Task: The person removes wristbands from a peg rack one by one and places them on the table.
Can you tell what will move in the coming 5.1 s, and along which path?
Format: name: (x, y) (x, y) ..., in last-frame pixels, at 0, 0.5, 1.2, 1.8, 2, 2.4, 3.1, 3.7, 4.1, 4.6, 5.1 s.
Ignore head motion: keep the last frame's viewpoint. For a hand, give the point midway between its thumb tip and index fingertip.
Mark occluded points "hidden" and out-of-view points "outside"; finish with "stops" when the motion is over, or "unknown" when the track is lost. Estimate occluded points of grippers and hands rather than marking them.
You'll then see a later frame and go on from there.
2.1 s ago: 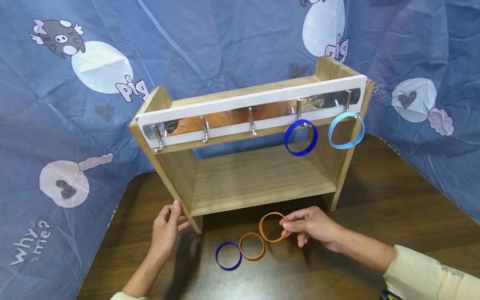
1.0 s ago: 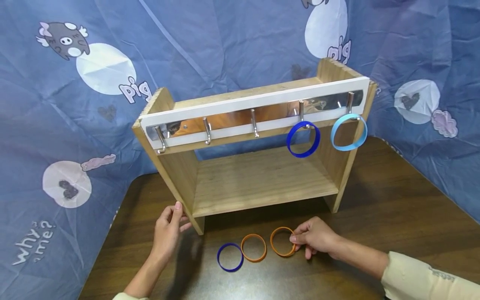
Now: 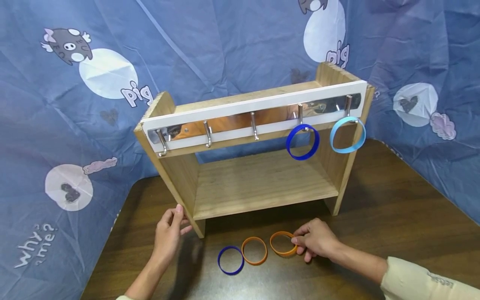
right hand: (287, 234) (289, 230) (294, 217) (300, 201) (301, 195) (299, 184) (298, 163) (299, 152) (299, 153) (302, 150) (303, 160)

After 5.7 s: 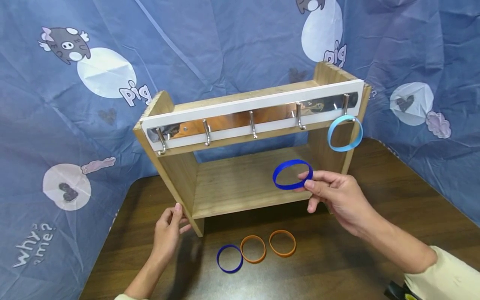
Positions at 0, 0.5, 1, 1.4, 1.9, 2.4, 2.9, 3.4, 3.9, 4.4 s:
dark blue wristband: (293, 174) (291, 199) (291, 208) (298, 215) (304, 224) (309, 234) stops
right hand: (297, 180) (297, 200) (296, 208) (303, 214) (309, 219) (312, 231) (311, 231) (314, 229) (316, 212) (324, 191)

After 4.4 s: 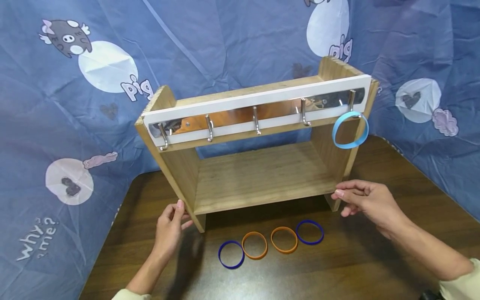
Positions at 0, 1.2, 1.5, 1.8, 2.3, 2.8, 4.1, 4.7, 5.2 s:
light blue wristband: (350, 130) (350, 130) (352, 129) (353, 130) (363, 121) (357, 136) (331, 194) (334, 208) (337, 224)
right hand: (327, 189) (344, 147) (351, 145) (352, 144) (363, 134) (360, 146) (336, 193) (336, 208) (338, 220)

